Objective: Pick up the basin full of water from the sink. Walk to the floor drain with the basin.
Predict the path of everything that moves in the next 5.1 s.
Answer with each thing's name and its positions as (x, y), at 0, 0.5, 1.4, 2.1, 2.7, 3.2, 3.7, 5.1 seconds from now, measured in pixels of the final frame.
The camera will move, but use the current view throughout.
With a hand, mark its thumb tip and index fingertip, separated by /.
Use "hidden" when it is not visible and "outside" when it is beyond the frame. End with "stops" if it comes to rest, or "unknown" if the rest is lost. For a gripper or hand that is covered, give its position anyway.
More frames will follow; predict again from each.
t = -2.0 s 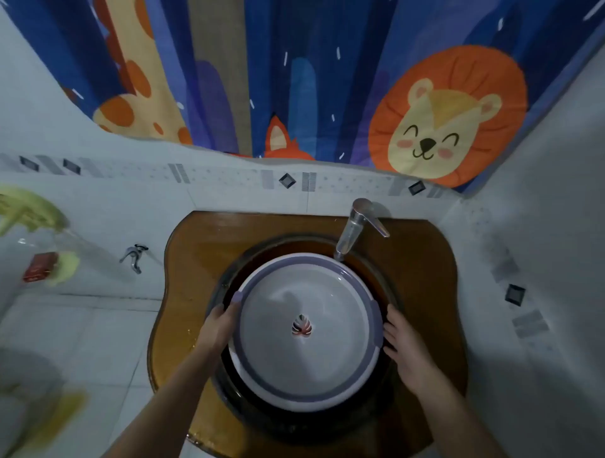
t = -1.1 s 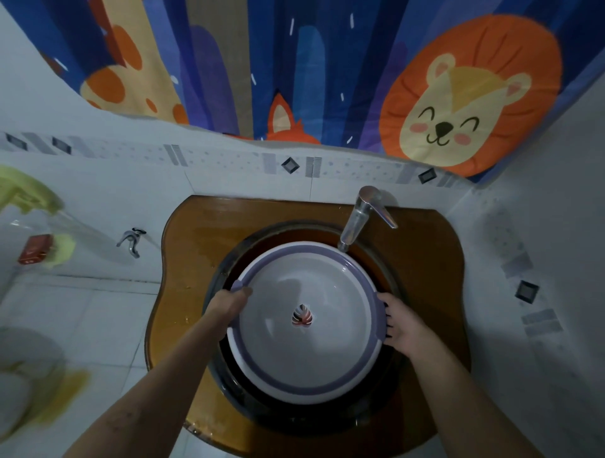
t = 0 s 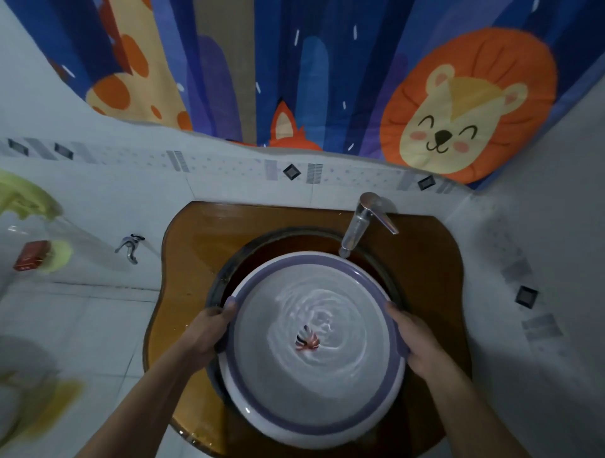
white plastic basin with purple rim: (312, 348) (315, 355) (292, 354) (258, 366) (220, 415) outside outside outside
left hand: (238, 300)/(245, 318) (231, 297)/(240, 314) (194, 292)/(209, 304) (121, 330)/(143, 339) outside outside outside outside
right hand: (385, 302)/(376, 311) (391, 304)/(379, 310) (375, 295)/(367, 301) (331, 279)/(322, 287) (267, 291)/(262, 305) (174, 338)/(172, 357) (58, 455)/outside outside

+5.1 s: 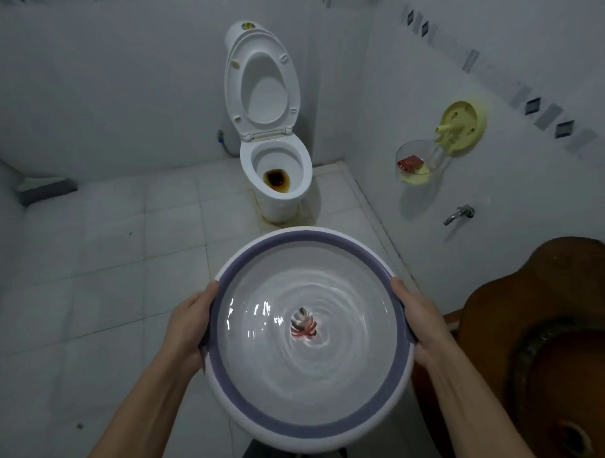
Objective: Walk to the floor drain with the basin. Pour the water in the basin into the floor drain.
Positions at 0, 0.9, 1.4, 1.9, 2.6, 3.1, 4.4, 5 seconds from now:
left hand: (219, 284)/(230, 295) (270, 302)/(275, 307) (283, 311)/(284, 317) (283, 314)/(286, 322) (285, 318)/(287, 326) (286, 317)/(285, 324) (288, 312)/(286, 320) (288, 312)/(287, 321)
right hand: (391, 279)/(375, 290) (359, 305)/(352, 311) (352, 314)/(347, 319) (348, 328)/(342, 334) (349, 341)/(343, 349) (344, 344)/(339, 353) stops

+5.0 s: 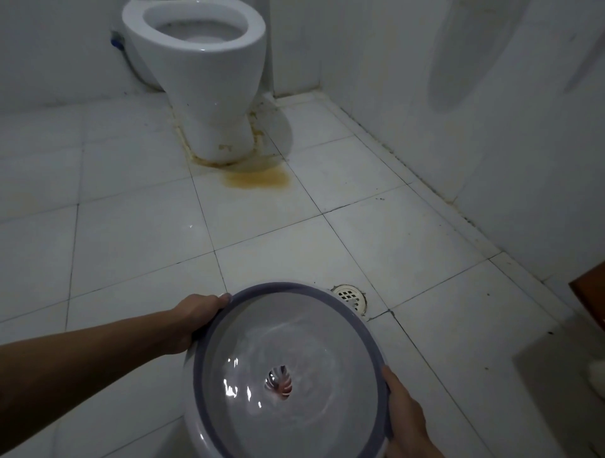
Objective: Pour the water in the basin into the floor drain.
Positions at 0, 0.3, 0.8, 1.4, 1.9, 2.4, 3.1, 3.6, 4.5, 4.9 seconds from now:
left hand: (230, 295)/(228, 318) (231, 295)/(228, 317) (231, 294)/(229, 317) (232, 291)/(229, 314) (230, 289)/(228, 313) (233, 289)/(228, 313) (233, 288)/(228, 311) (232, 286)/(228, 311) stops
right hand: (376, 365)/(367, 387) (376, 365)/(368, 385) (375, 365)/(366, 385) (377, 365)/(363, 382) (377, 365)/(362, 383) (377, 362)/(359, 376) (375, 361)/(358, 374) (374, 361)/(357, 373) stops

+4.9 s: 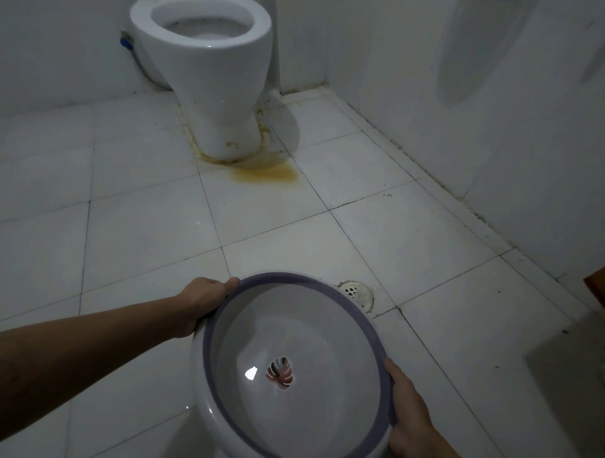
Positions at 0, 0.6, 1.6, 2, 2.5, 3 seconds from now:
left hand: (239, 278)/(234, 303) (237, 274)/(233, 299) (237, 272)/(233, 296) (239, 272)/(233, 295) (238, 269)/(232, 291) (237, 265)/(232, 289)

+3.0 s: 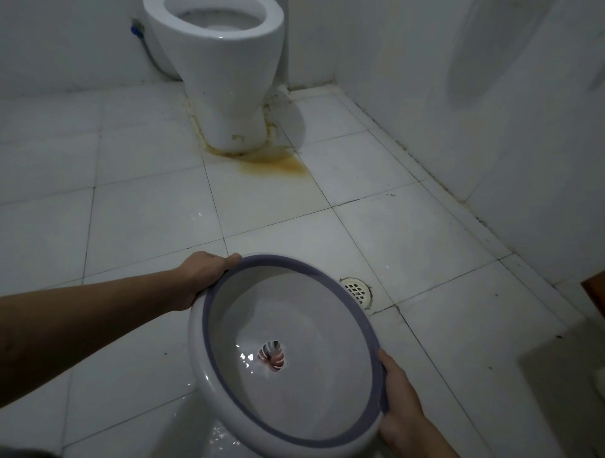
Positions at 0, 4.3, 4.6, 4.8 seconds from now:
white plastic basin with purple rim: (287, 357) (287, 344) stops
left hand: (240, 255)/(234, 278) (246, 247)/(239, 259) stops

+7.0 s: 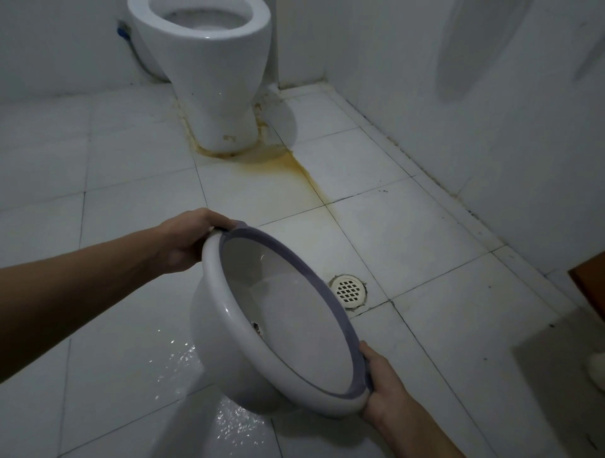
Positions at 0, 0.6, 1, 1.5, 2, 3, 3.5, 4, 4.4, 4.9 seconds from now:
white plastic basin with purple rim: (279, 323) (281, 317) (281, 310) (285, 300) (290, 290) (308, 263) (324, 265) (299, 286) (288, 271) (284, 252)
left hand: (233, 230)/(245, 239) (239, 222)/(251, 233) (244, 215)/(253, 226) (258, 201)/(264, 212) (280, 190)/(277, 198) (333, 157)/(324, 157) (360, 155)/(347, 156) (257, 199)/(252, 211) (220, 202)/(221, 223) (187, 202)/(201, 220)
right hand: (352, 340)/(334, 339) (353, 345)/(341, 349) (349, 342)/(338, 341) (353, 341)/(342, 338) (348, 343)/(336, 339) (348, 325)/(351, 332) (344, 331)/(357, 341) (374, 298)/(361, 310) (384, 241)/(368, 255) (379, 198)/(363, 219)

